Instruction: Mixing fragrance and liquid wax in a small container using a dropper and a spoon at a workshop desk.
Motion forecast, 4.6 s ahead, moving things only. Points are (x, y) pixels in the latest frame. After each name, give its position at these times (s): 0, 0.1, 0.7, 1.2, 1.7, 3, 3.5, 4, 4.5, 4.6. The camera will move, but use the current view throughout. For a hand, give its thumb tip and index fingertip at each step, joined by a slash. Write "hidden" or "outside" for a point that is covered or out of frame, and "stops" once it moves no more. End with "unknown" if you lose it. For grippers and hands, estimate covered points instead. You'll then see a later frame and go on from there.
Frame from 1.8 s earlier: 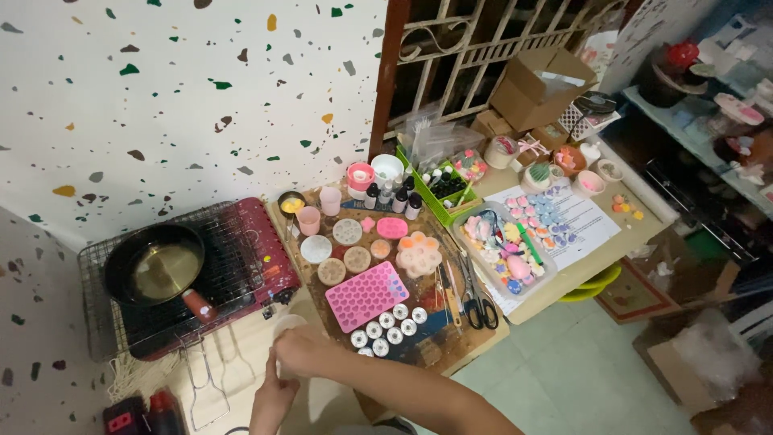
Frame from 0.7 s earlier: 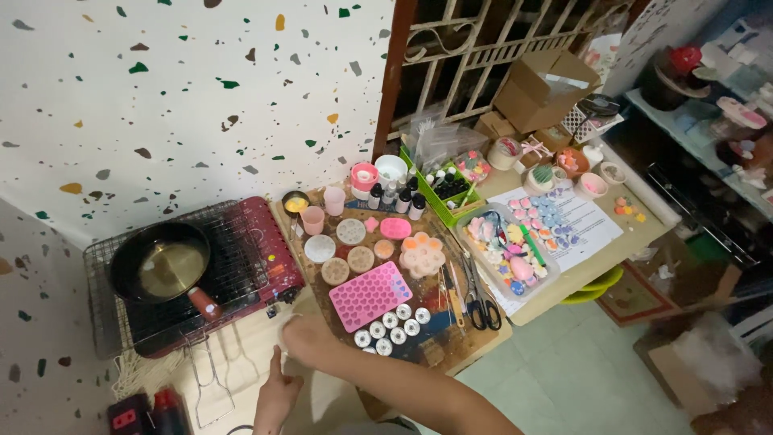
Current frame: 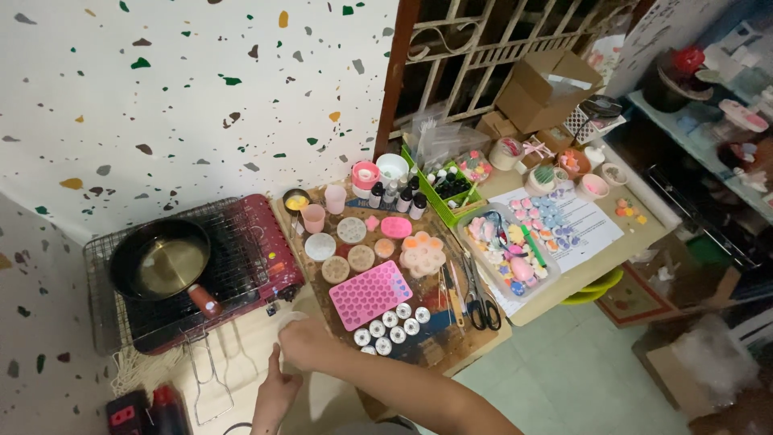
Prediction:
right hand: (286, 348)/(290, 342) (285, 344)/(286, 340) (290, 342)/(293, 339) (291, 344)/(296, 339) (292, 339)/(297, 337) (293, 336)/(300, 332) stops

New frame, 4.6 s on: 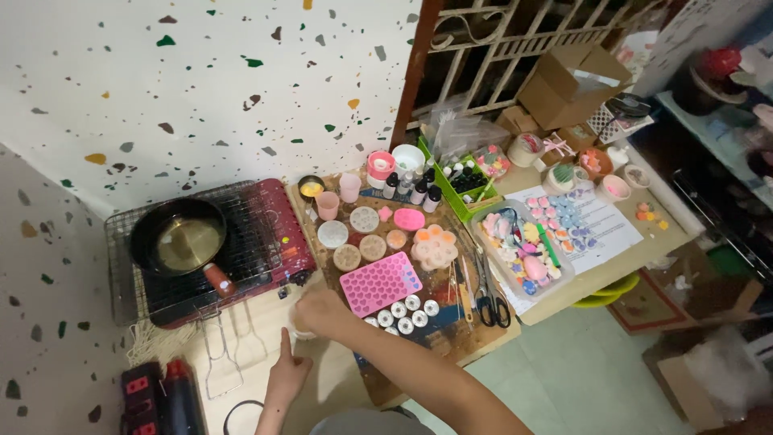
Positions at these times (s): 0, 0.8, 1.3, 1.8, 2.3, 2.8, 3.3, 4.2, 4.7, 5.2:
black saucepan with red-brown handle: (179, 238) (179, 238) (179, 238) (179, 238) (179, 238) (179, 241) (245, 235) (326, 264) (324, 266) (308, 246)
small metal spoon: hidden hidden (295, 318) hidden hidden hidden (277, 320) stops
left hand: (309, 361)/(281, 328) (311, 355)/(289, 328) (316, 358)/(293, 331) (300, 350)/(282, 328) (284, 338)/(289, 331) (294, 339)/(292, 333) (274, 335)/(273, 327) (269, 317)/(267, 324) stops
right hand: (303, 317)/(307, 315) (305, 312)/(307, 310) (295, 315)/(295, 312) (294, 314)/(295, 312) (234, 289)/(242, 293) (208, 287)/(219, 288) (286, 285)/(292, 289) (363, 315)/(371, 314) (364, 317)/(372, 316) (352, 295)/(358, 298)

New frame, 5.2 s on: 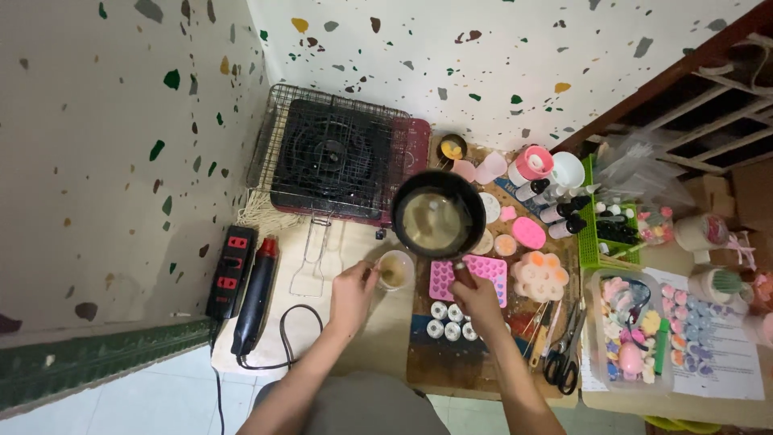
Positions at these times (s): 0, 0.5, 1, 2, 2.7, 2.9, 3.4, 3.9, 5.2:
black saucepan with red-brown handle: (438, 216) (371, 157) (325, 138) stops
small metal spoon: (383, 272) (382, 272) (392, 270) (410, 266) stops
left hand: (378, 269)/(372, 267) (386, 285)/(381, 279) (381, 290)/(380, 281) (379, 265)/(384, 249) (376, 280)/(375, 268) (379, 281)/(377, 267) stops
right hand: (451, 286)/(455, 291) (389, 220)/(391, 224) (335, 200)/(341, 205) (410, 265)/(411, 258) (429, 271)/(428, 273) (431, 270)/(427, 273) (433, 270)/(428, 272) stops

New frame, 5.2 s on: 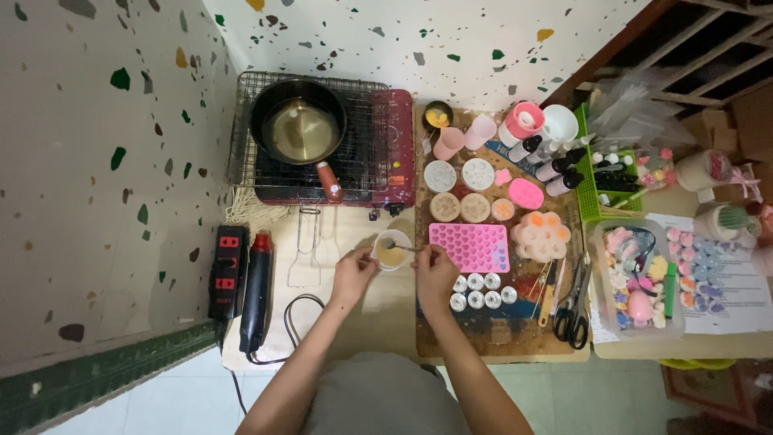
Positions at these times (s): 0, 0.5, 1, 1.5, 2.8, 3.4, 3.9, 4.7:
small metal spoon: (402, 247) (401, 246) (401, 247) (402, 246) (543, 279) (548, 289) (592, 297) (725, 362)
left hand: (375, 263)/(372, 249) (376, 263)/(373, 249) (376, 263)/(374, 251) (376, 262)/(374, 251) (372, 272)/(372, 263) (372, 272)/(373, 262) (412, 310)/(409, 309) (503, 360)/(506, 350)
right hand: (425, 247)/(422, 249) (428, 246)/(423, 248) (429, 246)/(423, 248) (430, 249)/(425, 250) (547, 310)/(551, 300) (558, 319)/(557, 311) (657, 372)/(643, 353) outside

